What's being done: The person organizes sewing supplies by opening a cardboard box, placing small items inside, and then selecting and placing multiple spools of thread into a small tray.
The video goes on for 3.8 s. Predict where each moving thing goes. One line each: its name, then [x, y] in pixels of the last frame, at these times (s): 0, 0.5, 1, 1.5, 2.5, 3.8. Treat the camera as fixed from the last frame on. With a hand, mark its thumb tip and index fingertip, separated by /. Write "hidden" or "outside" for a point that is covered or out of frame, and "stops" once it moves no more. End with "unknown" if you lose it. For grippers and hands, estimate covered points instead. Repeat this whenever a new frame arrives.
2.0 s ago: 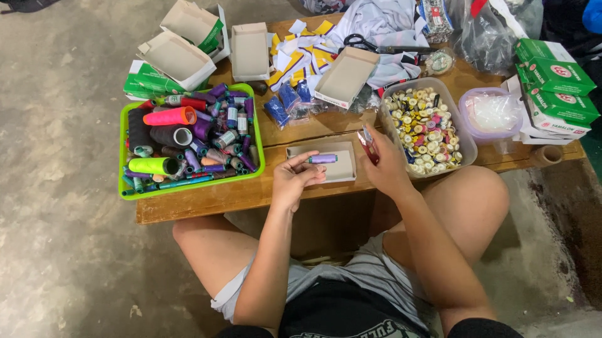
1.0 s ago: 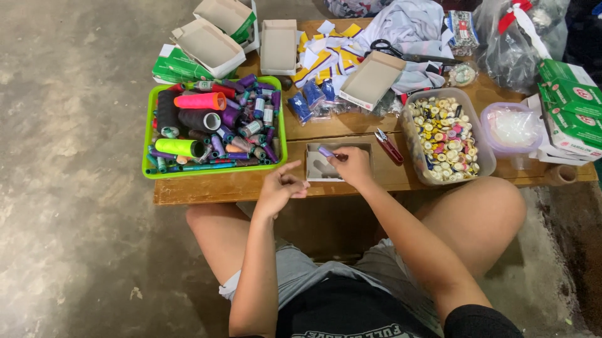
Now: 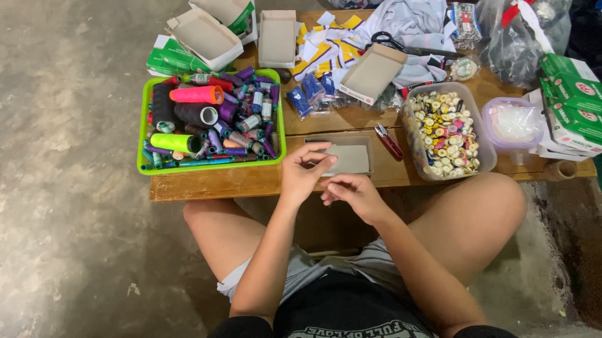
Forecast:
left hand: [334, 159]/[330, 143] [369, 184]/[368, 166] [328, 124]/[366, 112] [397, 189]/[393, 148] [400, 184]/[396, 159] [269, 168]/[267, 178]
right hand: [330, 186]/[322, 185] [386, 163]/[383, 161] [356, 176]/[348, 156] [404, 154]/[362, 141] [509, 131]/[538, 113] [235, 98]/[230, 91]

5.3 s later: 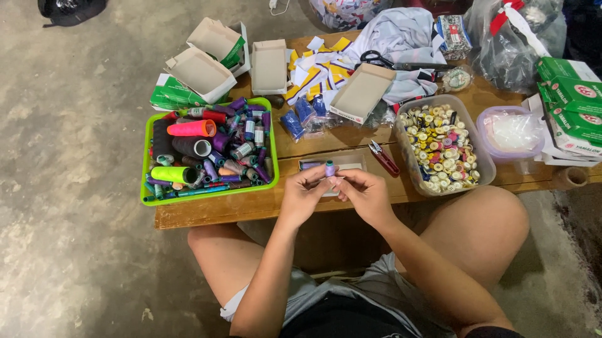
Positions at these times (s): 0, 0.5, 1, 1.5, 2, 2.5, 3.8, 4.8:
red thread snips: [384, 158] [384, 158] [384, 158] [384, 158] [384, 158] [384, 158] [377, 156] [364, 189]
lavender thread spool: [330, 169] [320, 172] [326, 176] [332, 177] [329, 177] [325, 180] [315, 172] [325, 183]
left hand: [335, 179]/[334, 162] [325, 176]/[323, 164] [330, 182]/[332, 169] [340, 186]/[332, 160] [339, 190]/[322, 162] [334, 194]/[326, 168] [326, 179]/[318, 163] [336, 195]/[333, 172]
right hand: [336, 181]/[334, 175] [343, 189]/[338, 191] [354, 181]/[347, 161] [348, 183]/[345, 172] [345, 180]/[342, 174] [341, 183]/[339, 175] [379, 171]/[386, 153] [339, 189]/[337, 181]

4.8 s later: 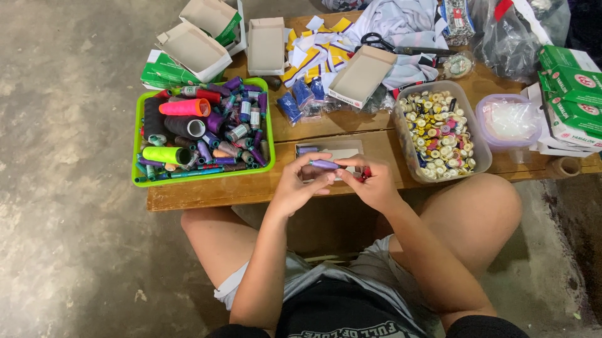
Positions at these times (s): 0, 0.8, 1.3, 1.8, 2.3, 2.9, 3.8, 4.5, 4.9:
red thread snips: [362, 172] [357, 179] [352, 161] [343, 175] [346, 175] [346, 176] [347, 178] [348, 172] [350, 161]
left hand: [334, 178]/[331, 154] [332, 178]/[328, 160] [323, 175]/[318, 158] [327, 178]/[322, 159] [332, 181]/[327, 163] [328, 179]/[322, 161] [330, 187]/[328, 166] [309, 163]/[310, 157] [314, 159]/[313, 160]
right hand: [338, 171]/[336, 163] [336, 173]/[335, 166] [334, 170]/[342, 152] [347, 165]/[357, 188] [343, 167]/[346, 185] [347, 168]/[353, 188] [337, 181]/[331, 169] [332, 180]/[333, 159] [342, 168]/[333, 165]

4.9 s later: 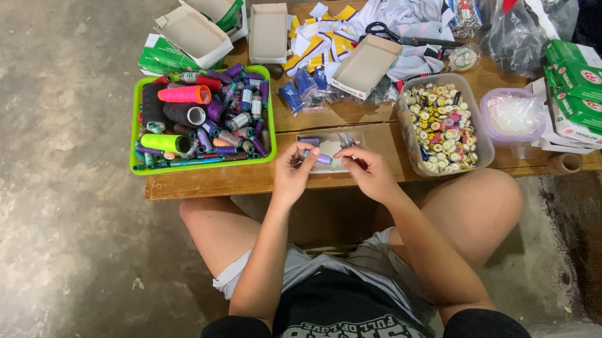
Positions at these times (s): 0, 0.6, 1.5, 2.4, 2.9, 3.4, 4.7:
red thread snips: [353, 152] [352, 146] [351, 151] [348, 152] [348, 170] [347, 170] [386, 141]
left hand: [317, 150]/[316, 150] [333, 162]/[316, 140] [323, 167]/[324, 146] [330, 173]/[328, 153] [325, 172]/[325, 152] [328, 172]/[329, 153] [332, 172]/[334, 152]
right hand: [344, 160]/[336, 156] [333, 161]/[332, 152] [333, 164]/[333, 157] [335, 165]/[331, 160] [345, 174]/[336, 159] [346, 173]/[334, 160] [332, 166]/[332, 157]

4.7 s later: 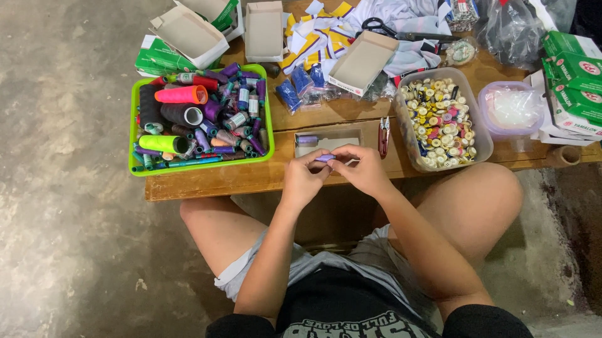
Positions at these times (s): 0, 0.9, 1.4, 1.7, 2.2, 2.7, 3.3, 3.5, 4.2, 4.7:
lavender thread spool: [325, 158] [307, 142] stops
left hand: [330, 168]/[331, 148] [302, 191]/[293, 160] [295, 190]/[287, 162] [320, 170]/[317, 155] [394, 173]/[397, 158] [408, 154]/[408, 140] [350, 151]/[343, 120] [301, 153]/[308, 128] [238, 169]/[237, 171] [237, 171]/[236, 180]
right hand: [330, 162]/[330, 153] [315, 145]/[317, 140] [317, 142]/[324, 133] [319, 184]/[316, 175] [452, 156]/[451, 156] [517, 132]/[565, 102] [370, 171]/[338, 156] [328, 178]/[304, 157] [259, 173]/[239, 152] [205, 152]/[209, 144]

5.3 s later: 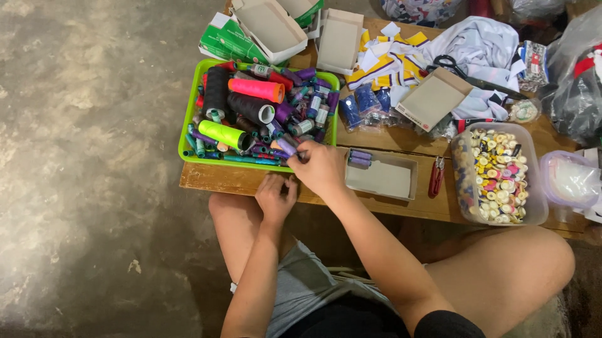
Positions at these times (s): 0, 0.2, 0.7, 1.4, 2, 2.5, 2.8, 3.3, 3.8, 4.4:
lavender thread spool: [287, 147] [328, 162] [406, 181] [420, 191] [403, 190] [399, 191] [399, 191] [398, 190] [389, 185] [401, 193]
left hand: [289, 178]/[287, 189] [297, 181]/[295, 198] [425, 193]/[425, 189] [429, 213]/[419, 170] [408, 205]/[396, 176] [405, 199]/[392, 173] [403, 201]/[399, 178] [403, 199]/[401, 179] [396, 196]/[392, 179] [408, 208]/[411, 187]
right hand: [291, 158]/[297, 152] [341, 172]/[339, 166] [417, 200]/[409, 199] [433, 201]/[435, 189] [419, 200]/[421, 191] [420, 200]/[418, 195] [418, 199]/[418, 194] [419, 197]/[418, 196] [432, 182]/[429, 177] [437, 174]/[436, 172]

